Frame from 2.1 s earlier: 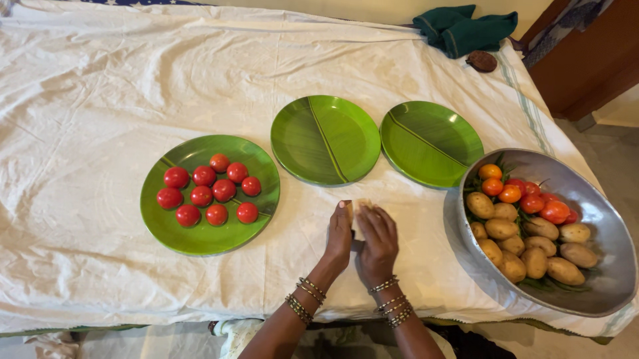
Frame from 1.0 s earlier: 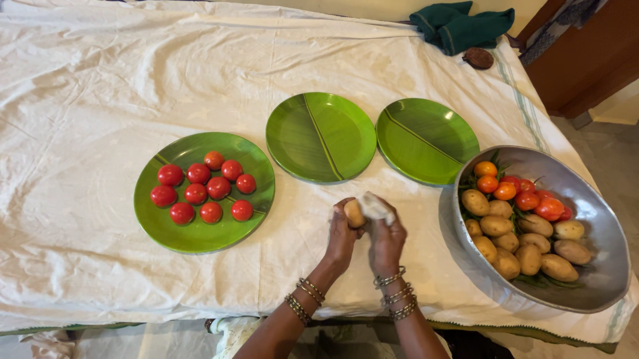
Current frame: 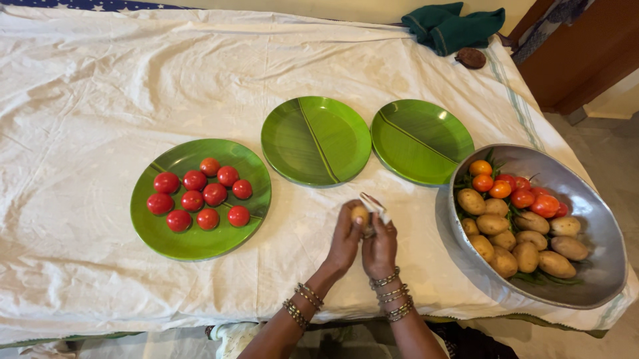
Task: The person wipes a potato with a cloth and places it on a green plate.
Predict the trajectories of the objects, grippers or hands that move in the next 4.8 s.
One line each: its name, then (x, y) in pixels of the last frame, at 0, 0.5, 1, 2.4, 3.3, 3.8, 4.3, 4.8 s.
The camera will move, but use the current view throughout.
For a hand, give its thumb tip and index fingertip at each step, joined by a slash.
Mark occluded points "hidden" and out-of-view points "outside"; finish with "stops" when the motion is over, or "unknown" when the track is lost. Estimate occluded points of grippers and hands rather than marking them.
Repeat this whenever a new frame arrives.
light brown potato: (360, 216) (342, 208) (340, 202) (366, 224) (376, 237) (373, 225) (363, 224) (365, 230)
small off-white cloth: (375, 208) (381, 212) (385, 214) (379, 223) (392, 223) (384, 216) (395, 226) (380, 228)
left hand: (360, 218)/(362, 205) (329, 202)/(341, 198) (339, 205)/(337, 192) (355, 216)/(364, 214) (383, 237)/(368, 230) (372, 226)/(371, 216) (350, 212)/(370, 225) (373, 224)/(362, 225)
right hand: (376, 212)/(368, 199) (382, 214)/(382, 200) (394, 211)/(389, 200) (394, 210)/(377, 208) (409, 205)/(396, 218) (385, 212)/(371, 214) (420, 211)/(400, 210) (393, 206)/(373, 211)

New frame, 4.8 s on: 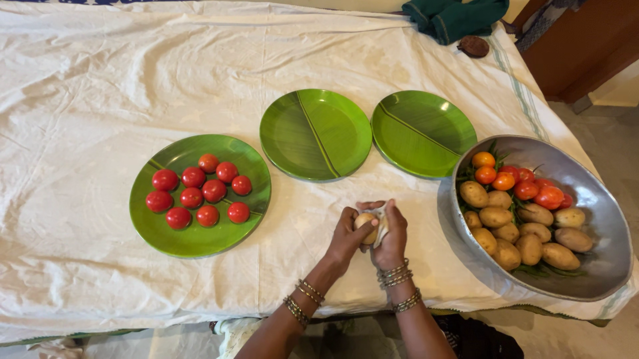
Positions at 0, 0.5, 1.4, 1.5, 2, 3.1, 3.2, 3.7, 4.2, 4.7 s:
light brown potato: (365, 226) (367, 218) (349, 206) (349, 206) hidden (338, 206) (335, 204) (330, 205) hidden hidden
small off-white cloth: (380, 224) (375, 225) (367, 211) (369, 208) (354, 211) (364, 202) (364, 203) (356, 203) (375, 206) (377, 214)
left hand: (373, 220)/(363, 220) (365, 222)/(367, 208) (346, 208)/(340, 199) (342, 207)/(338, 199) (344, 208)/(347, 195) (352, 209)/(336, 192) (351, 207)/(337, 194) (338, 200)/(330, 192) (328, 209)/(355, 202) (345, 210)/(368, 207)
right hand: (394, 201)/(373, 207) (386, 203)/(371, 201) (354, 215)/(361, 193) (360, 213)/(361, 194) (355, 214)/(351, 198) (376, 206)/(370, 201) (377, 206)/(371, 201) (375, 208)/(376, 194) (403, 215)/(407, 190) (389, 204)/(398, 189)

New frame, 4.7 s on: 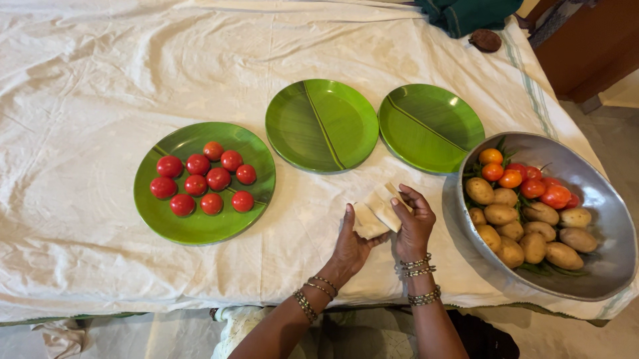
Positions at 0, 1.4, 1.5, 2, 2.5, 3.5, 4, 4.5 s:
light brown potato: hidden hidden hidden hidden hidden hidden (374, 221) (341, 197)
small off-white cloth: (379, 211) (372, 210) (371, 210) (371, 210) (387, 209) (356, 204) (391, 201) (352, 208)
left hand: (348, 206)/(371, 204) (374, 221)/(371, 208) (370, 215)/(370, 211) (365, 213)/(359, 221) (365, 216)/(362, 220) (358, 207)/(361, 209) (364, 208)/(379, 204) (329, 193)/(345, 185)
right hand: (392, 201)/(401, 187) (385, 204)/(383, 195) (389, 202)/(385, 194) (394, 201)/(391, 199) (424, 197)/(426, 196) (381, 219)/(375, 206) (396, 207)/(393, 195) (352, 222)/(344, 205)

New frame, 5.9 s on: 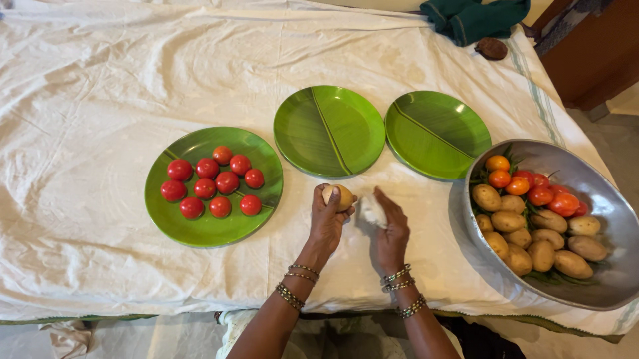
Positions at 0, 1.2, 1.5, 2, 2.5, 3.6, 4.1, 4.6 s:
light brown potato: (337, 197) (356, 199) (363, 207) (363, 211) (366, 212) hidden hidden hidden
small off-white cloth: (372, 210) (379, 207) (383, 206) (384, 205) (384, 202) (365, 216) (367, 222) (375, 231)
left hand: (335, 189)/(335, 186) (352, 202)/(352, 180) (373, 215)/(365, 188) (372, 224)/(349, 181) (375, 227)/(354, 182) (365, 236)/(362, 185) (368, 239)/(361, 188) (359, 237)/(367, 200)
right hand: (376, 214)/(376, 192) (384, 217)/(378, 194) (384, 212)/(385, 191) (383, 214)/(385, 191) (387, 212)/(386, 191) (372, 230)/(363, 206) (375, 234)/(363, 211) (381, 245)/(369, 227)

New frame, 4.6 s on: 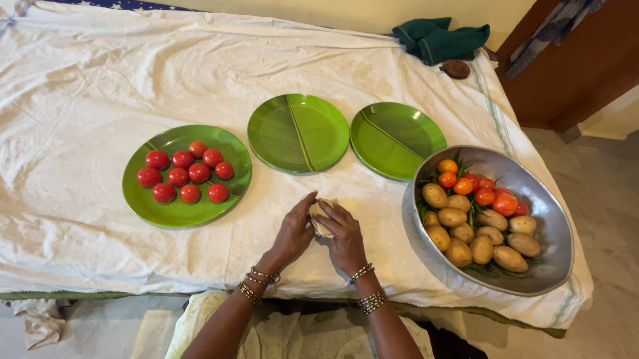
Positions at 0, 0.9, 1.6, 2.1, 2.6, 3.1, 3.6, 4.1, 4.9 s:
light brown potato: hidden (337, 212) (347, 203) (342, 203) (337, 203) (334, 201) hidden hidden (328, 193)
small off-white cloth: (321, 218) (349, 214) (371, 201) (359, 201) (351, 199) (348, 199) (339, 199) (337, 200) (366, 202)
left hand: (308, 225)/(314, 191) (348, 224)/(336, 198) (360, 209)/(342, 197) (352, 214)/(338, 190) (347, 211)/(334, 192) (346, 210)/(332, 193) (343, 212)/(332, 192) (341, 209)/(334, 195) (337, 193)/(328, 183)
right hand: (326, 231)/(315, 215) (352, 217)/(348, 202) (368, 205)/(368, 190) (356, 204)/(352, 191) (352, 204)/(349, 190) (351, 204)/(348, 189) (346, 206)/(342, 191) (343, 206)/(340, 191) (376, 197)/(375, 192)

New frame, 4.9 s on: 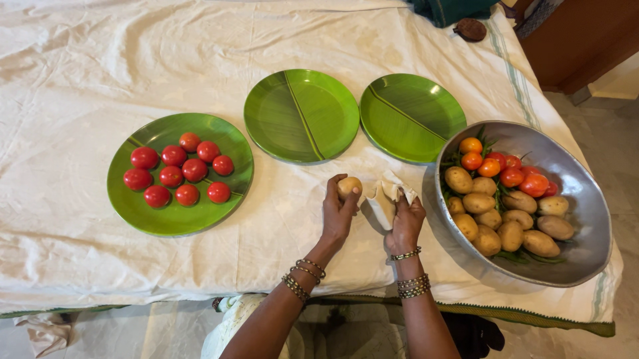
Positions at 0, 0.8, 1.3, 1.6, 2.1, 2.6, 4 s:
light brown potato: (348, 188) (340, 187) (346, 185) (363, 188) (363, 193) (366, 197) (361, 193)
small off-white cloth: (388, 197) (361, 196) (379, 188) (378, 183) (382, 187) (383, 188) (378, 192)
left hand: (358, 190)/(348, 178) (351, 195)/(339, 178) (349, 186)/(344, 173) (362, 196)/(362, 175) (370, 206)/(362, 175) (376, 209)/(370, 180) (364, 195)/(354, 182)
right hand: (400, 192)/(398, 187) (361, 209)/(356, 192) (378, 197)/(378, 181) (386, 193)/(376, 179) (378, 197)/(390, 174) (379, 195)/(385, 178) (375, 195)/(378, 183)

